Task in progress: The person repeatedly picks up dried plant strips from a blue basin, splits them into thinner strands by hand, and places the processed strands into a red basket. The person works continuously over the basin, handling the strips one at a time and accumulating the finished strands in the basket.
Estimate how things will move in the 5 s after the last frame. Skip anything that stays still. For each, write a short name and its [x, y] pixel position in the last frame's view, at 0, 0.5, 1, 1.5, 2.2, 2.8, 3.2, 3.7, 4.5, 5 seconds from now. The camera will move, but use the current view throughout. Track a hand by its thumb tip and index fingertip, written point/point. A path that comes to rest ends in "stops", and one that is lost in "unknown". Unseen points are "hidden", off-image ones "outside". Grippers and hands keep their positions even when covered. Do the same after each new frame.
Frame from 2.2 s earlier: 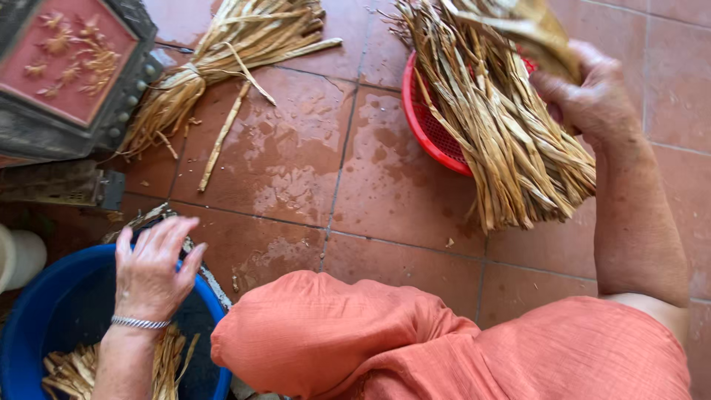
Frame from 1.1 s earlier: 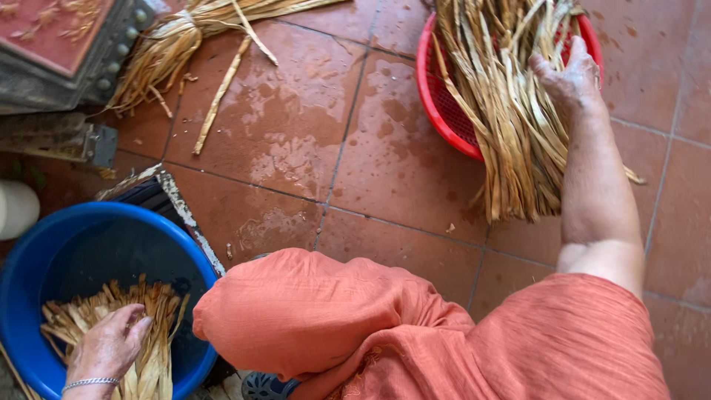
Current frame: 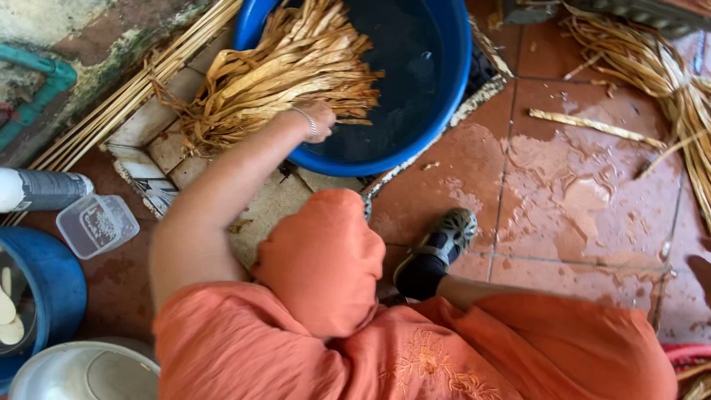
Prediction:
bunch of dried plant strips: hidden hidden [386, 126] [386, 148] [450, 155] [441, 123] [407, 128] [419, 121] [463, 131] [485, 138]
left hand: [328, 134]/[321, 128] [345, 120]/[351, 116] [412, 129]/[412, 113] [446, 151]/[441, 148] [382, 170]/[375, 172] [340, 139]/[346, 133] [383, 130]/[385, 124] [419, 122]/[413, 131] [414, 158]/[408, 158] [377, 167]/[370, 170]
right hand: [641, 254]/[662, 233] [421, 146]/[421, 137] [428, 104]/[414, 103] [504, 111]/[498, 111] [620, 110]/[613, 103] [541, 74]/[530, 77] [412, 113]/[410, 109] [425, 110]/[415, 107] [568, 97]/[565, 91] [666, 92]/[660, 91]

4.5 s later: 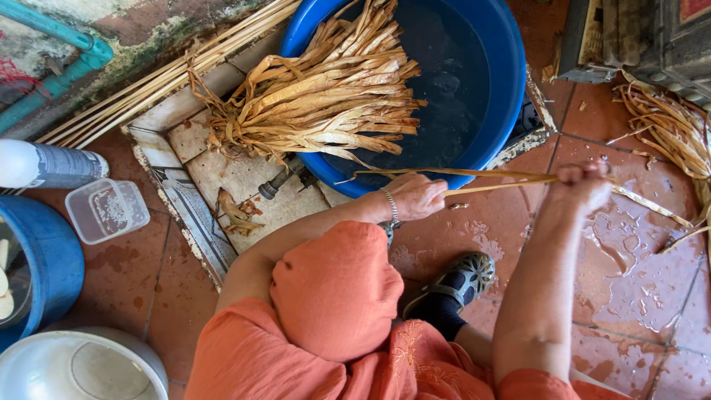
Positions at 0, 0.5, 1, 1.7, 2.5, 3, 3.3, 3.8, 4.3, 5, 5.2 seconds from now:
bunch of dried plant strips: [494, 180] [516, 192] [511, 187] [457, 157] [480, 184] [515, 185] [536, 177] [482, 154] [447, 180] [453, 168] [451, 174]
left hand: [442, 200]/[435, 198] [402, 202]/[394, 202] [351, 171]/[352, 170] [440, 157]/[440, 145] [455, 193]/[444, 196] [432, 197]/[425, 195] [423, 191]/[414, 191] [370, 142]/[375, 124] [402, 152]/[403, 138] [453, 151]/[449, 149] [459, 151]/[446, 165]
right hand: [605, 165]/[604, 160] [706, 182]/[700, 180] [652, 141]/[650, 149] [475, 141]/[467, 136] [557, 155]/[547, 155] [690, 169]/[678, 167] outside [566, 128]/[544, 134] [451, 154]/[452, 151] [465, 145]/[458, 134] [475, 139]/[462, 139]

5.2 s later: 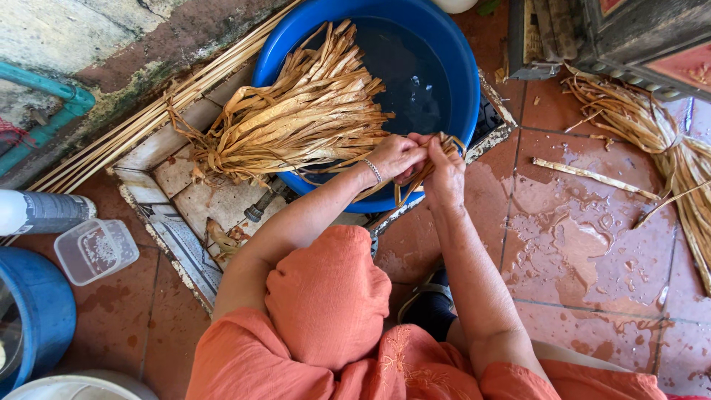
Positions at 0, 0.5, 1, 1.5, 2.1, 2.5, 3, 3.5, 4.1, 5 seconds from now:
bunch of dried plant strips: [422, 172] [450, 172] [463, 164] [464, 169] [422, 162] [409, 179] [419, 171] [449, 174] [456, 174] [471, 161]
left hand: [427, 151]/[417, 165] [421, 180]/[416, 196] [408, 181]/[412, 192] [380, 185]/[373, 198] [336, 162]/[335, 156] [352, 157]/[354, 151] [411, 157]/[407, 163] [437, 181]/[428, 183] [417, 200]/[409, 195] [328, 209]/[320, 216]
right hand: [438, 137]/[425, 138] [510, 134]/[502, 136] [550, 124]/[534, 127] [568, 144]/[567, 148] [451, 139]/[441, 141] [407, 155]/[408, 151] [432, 140]/[423, 139] [508, 136]/[499, 141] [557, 136]/[548, 134] unknown

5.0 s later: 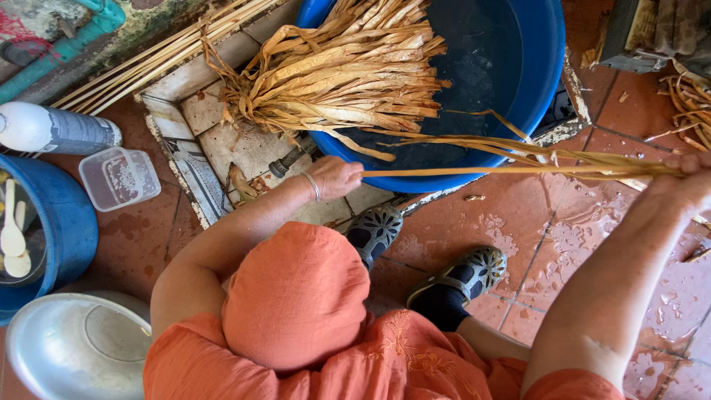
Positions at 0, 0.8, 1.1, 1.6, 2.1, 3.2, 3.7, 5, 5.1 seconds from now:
bunch of dried plant strips: [528, 159] [491, 176] [473, 163] [506, 158] [507, 169] [458, 180] [473, 175] [452, 174] [451, 176]
left hand: [357, 182]/[347, 186] [396, 118]/[394, 119] [453, 135]/[449, 140] [493, 159]/[479, 162] [443, 181]/[435, 177] [410, 133]/[421, 120] [420, 192]/[442, 169] [455, 150]/[448, 153] [457, 156]/[448, 163]

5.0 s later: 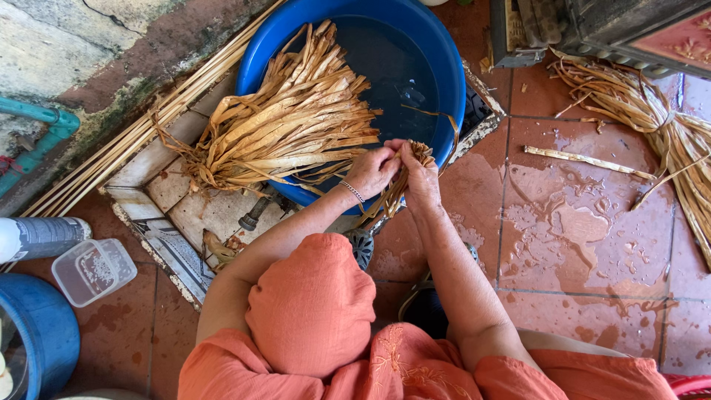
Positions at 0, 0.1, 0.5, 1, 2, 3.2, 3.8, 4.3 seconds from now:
bunch of dried plant strips: [400, 180] [400, 182] [436, 175] [485, 156] [404, 180] [420, 173] [477, 158] [496, 147]
left hand: [396, 159]/[393, 164] [400, 164]/[396, 172] [406, 187]/[401, 195] [368, 199]/[362, 203] [359, 168]/[363, 155] [420, 158]/[414, 170] [409, 192]/[403, 195] [348, 187]/[343, 189]
right hand: [405, 144]/[396, 144] [409, 146]/[402, 148] [498, 135]/[486, 139] [642, 128]/[622, 127] [414, 146]/[404, 146] [445, 134]/[436, 139] [608, 129]/[600, 130] [662, 99]/[641, 110]

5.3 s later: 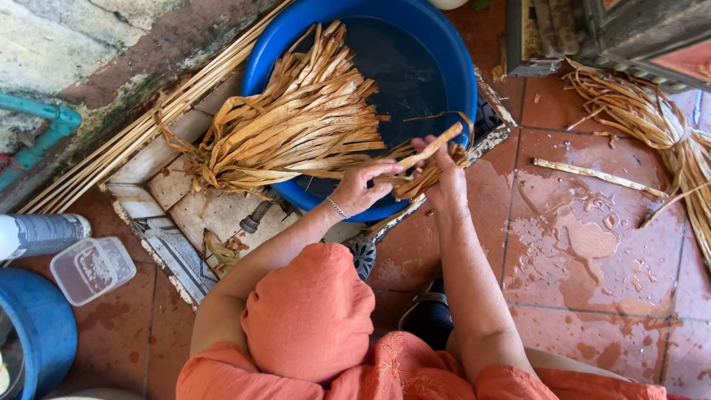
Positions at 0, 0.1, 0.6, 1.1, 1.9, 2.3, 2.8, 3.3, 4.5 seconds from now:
bunch of dried plant strips: [420, 178] [431, 176] [436, 168] [443, 171] [528, 150] [447, 161] [436, 170] [437, 173] [513, 154]
left hand: [388, 188]/[398, 169] [391, 192]/[400, 174] [418, 171]/[418, 167] [431, 170]/[422, 180] [352, 202]/[353, 197] [336, 167]/[342, 148] [353, 162]/[356, 148] [372, 169]/[374, 156] [401, 182]/[393, 184]
right hand: [445, 145]/[431, 139] [461, 142]/[448, 135] [454, 137]/[447, 133] [473, 140]/[466, 145] [701, 126]/[678, 122] [461, 128]/[458, 135] [421, 159]/[417, 160] [421, 156]/[417, 152] [647, 127]/[640, 126]

